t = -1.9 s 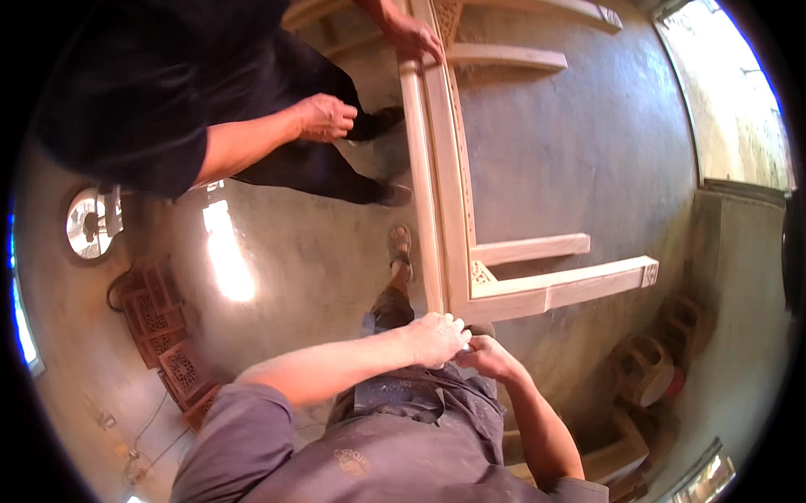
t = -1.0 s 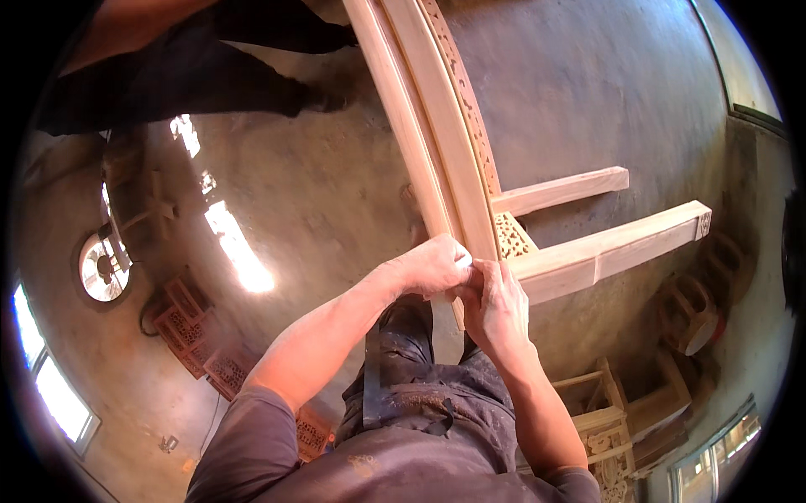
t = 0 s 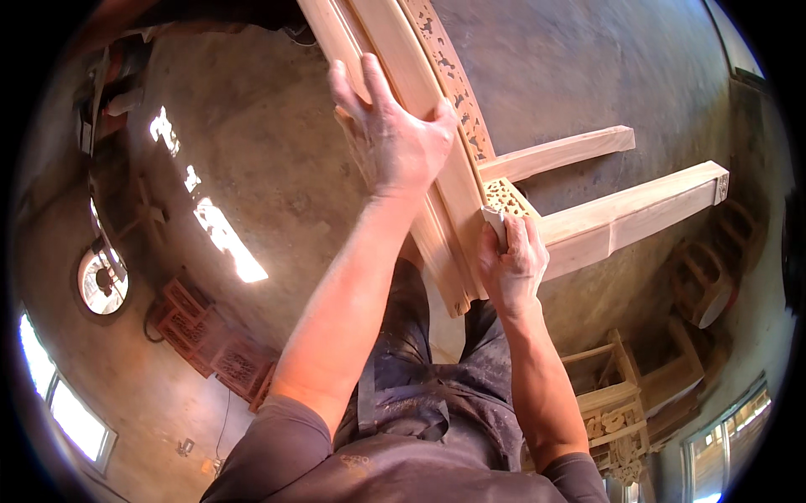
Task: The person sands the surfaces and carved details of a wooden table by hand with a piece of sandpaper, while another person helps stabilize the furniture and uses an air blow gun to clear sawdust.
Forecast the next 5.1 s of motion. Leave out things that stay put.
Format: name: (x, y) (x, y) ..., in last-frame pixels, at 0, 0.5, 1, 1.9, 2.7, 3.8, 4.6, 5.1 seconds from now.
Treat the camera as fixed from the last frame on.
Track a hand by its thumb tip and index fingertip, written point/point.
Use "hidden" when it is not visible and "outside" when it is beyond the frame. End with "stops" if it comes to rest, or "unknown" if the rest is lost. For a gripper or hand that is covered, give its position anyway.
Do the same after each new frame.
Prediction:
folded piece of sandpaper: (495, 223) (495, 213) (493, 190) (469, 118) (441, 49) outside (435, 35) (488, 218)
left hand: (436, 99)/(361, 53) (401, 41)/(346, 46) (402, 37)/(351, 41) (361, 43)/(341, 49) (367, 60)/(339, 69) (368, 44)/(341, 56) (365, 47)/(339, 56) (406, 56)/(314, 39)
right hand: (494, 227)/(499, 218) (490, 214)/(498, 210) (488, 189)/(493, 186) (458, 106)/(462, 109) (434, 49)/(437, 49) outside (432, 43)/(434, 46) (491, 225)/(496, 221)

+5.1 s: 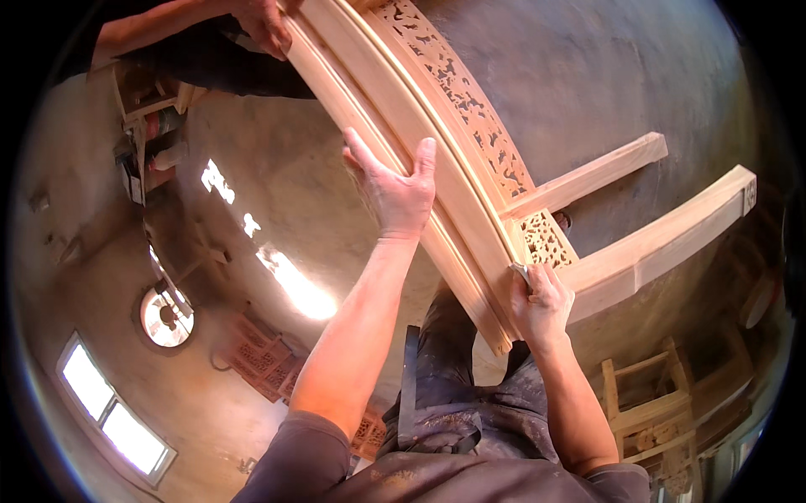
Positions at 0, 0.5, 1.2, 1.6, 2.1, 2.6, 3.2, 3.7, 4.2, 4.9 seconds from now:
folded piece of sandpaper: (521, 275) (521, 281) (380, 10) outside outside outside (378, 22) outside outside outside
left hand: (430, 142)/(344, 134) (412, 106)/(328, 106) (395, 114)/(375, 118) (396, 118)/(358, 112) (395, 115)/(355, 109) (387, 114)/(348, 109) (386, 118)/(350, 116) (399, 119)/(359, 113) (397, 121)/(357, 114) (397, 126)/(360, 124)
right hand: (524, 280)/(527, 278) (522, 283)/(526, 280) (383, 14)/(386, 14) outside outside outside (377, 23)/(381, 24) outside outside outside

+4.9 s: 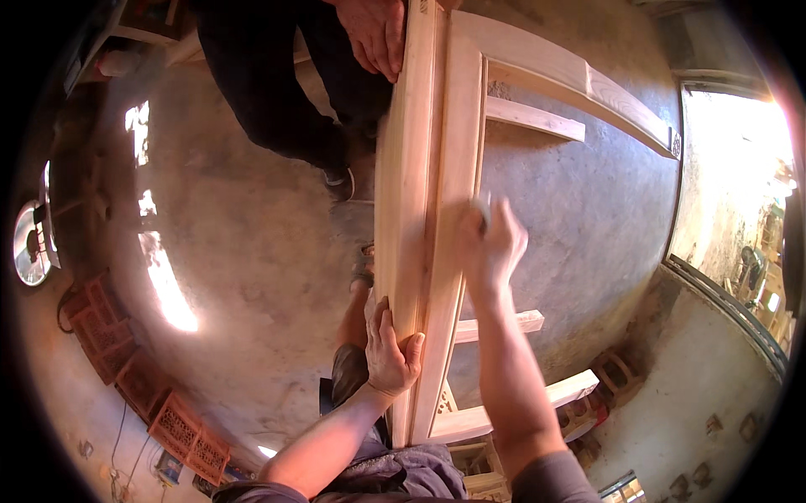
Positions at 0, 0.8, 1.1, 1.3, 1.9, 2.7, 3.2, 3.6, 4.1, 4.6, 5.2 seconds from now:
folded piece of sandpaper: (482, 210) (484, 226) (500, 135) (472, 268) (491, 178) (482, 205) (490, 141) (512, 91) (513, 69) (498, 120) (505, 104)
right hand: (479, 209)/(483, 214) (482, 219)/(483, 215) (495, 160)/(500, 165) (476, 255)/(476, 269) (494, 190)/(496, 198) (489, 212)/(489, 221) (496, 154)/(498, 156) (511, 108)/(515, 112) (515, 82)/(514, 81) (499, 117)/(499, 112) (506, 98)/(510, 85)

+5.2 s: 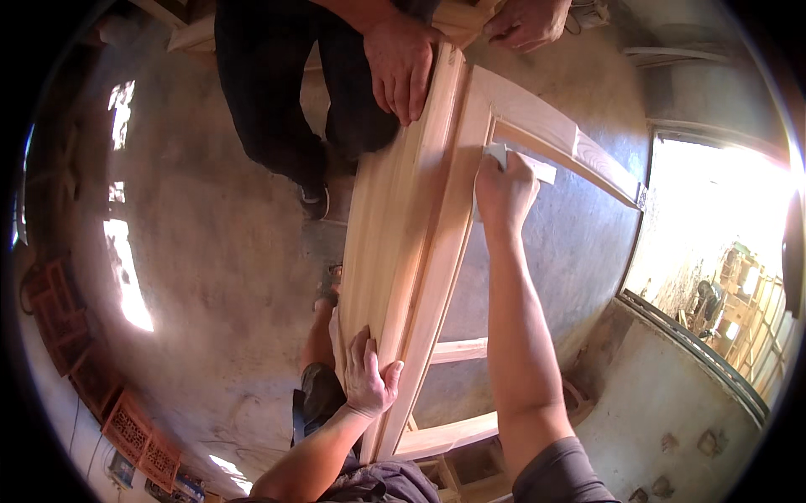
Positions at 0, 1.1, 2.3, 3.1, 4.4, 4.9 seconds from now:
folded piece of sandpaper: (495, 156) (506, 149) (420, 438) (409, 458) (404, 434) (399, 427)
left hand: (402, 359)/(375, 335) (400, 359)/(374, 332) (402, 426)/(392, 408) (413, 467)/(413, 450) (408, 400)/(397, 392) (415, 302)/(401, 282)
right hand: (497, 151)/(502, 138) (496, 175)/(499, 173) (423, 434)/(423, 432) (405, 462)/(414, 461) (398, 439)/(402, 439) (395, 432)/(399, 424)

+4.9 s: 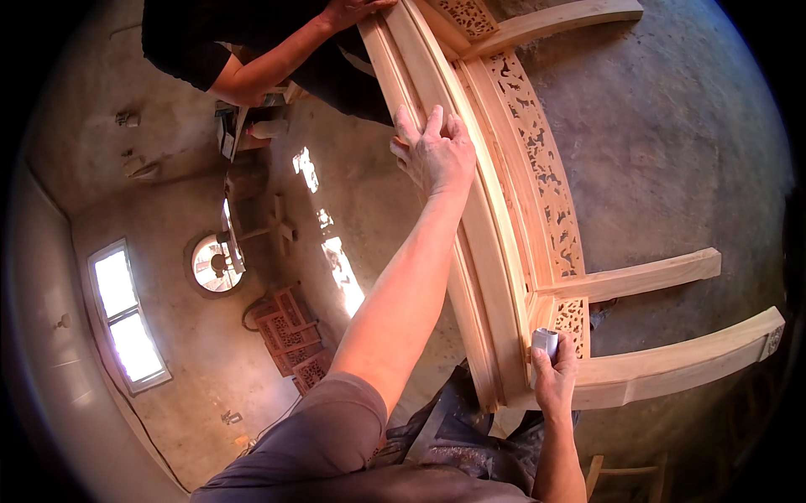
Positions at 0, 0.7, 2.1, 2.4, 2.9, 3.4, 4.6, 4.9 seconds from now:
folded piece of sandpaper: (544, 343) (543, 345) (533, 238) (533, 278) (514, 196) (502, 118) (467, 61) (480, 103)
left hand: (452, 121)/(437, 114) (471, 212)/(439, 187) (466, 154)/(438, 143) (456, 152)/(439, 147) (456, 157)/(435, 152) (461, 165)/(439, 160) (470, 182)/(442, 172) (467, 182)/(437, 171)
right hand: (537, 352)/(546, 339) (533, 343)/(539, 339) (528, 242)/(533, 242) (528, 270)/(529, 277) (509, 192)/(515, 206) (498, 121)/(503, 125) (463, 64)/(471, 66) (474, 102)/(481, 107)

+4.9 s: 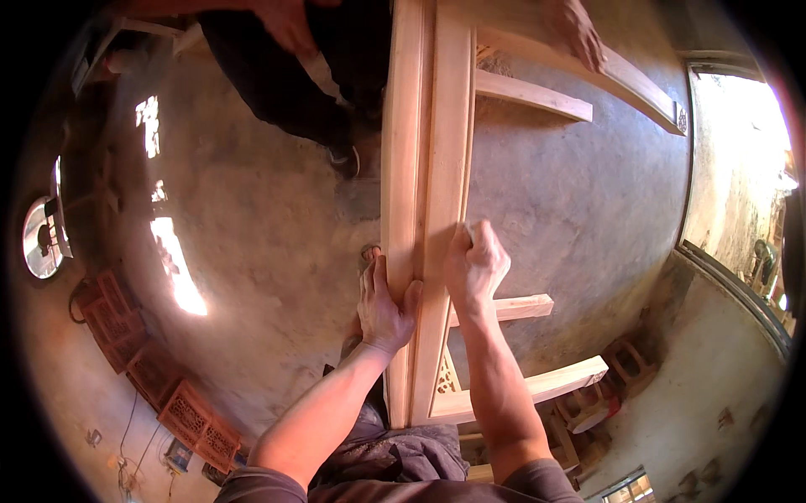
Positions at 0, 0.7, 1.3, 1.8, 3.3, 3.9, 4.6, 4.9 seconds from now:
folded piece of sandpaper: (471, 231) (497, 43) (488, 149) (493, 92) (480, 166) (430, 416) (440, 437) (434, 442)
left hand: (417, 285)/(379, 255) (428, 288)/(394, 258) (424, 290)/(389, 261) (425, 289)/(389, 261) (419, 282)/(383, 250) (429, 281)/(378, 245) (417, 407)/(416, 394) (434, 448)/(427, 432)
right hand: (465, 225)/(471, 238) (495, 55)/(501, 54) (482, 149)/(486, 149) (485, 84)/(496, 75) (477, 173)/(484, 183) (430, 417)/(433, 418) (439, 432)/(437, 433) (435, 438)/(433, 436)

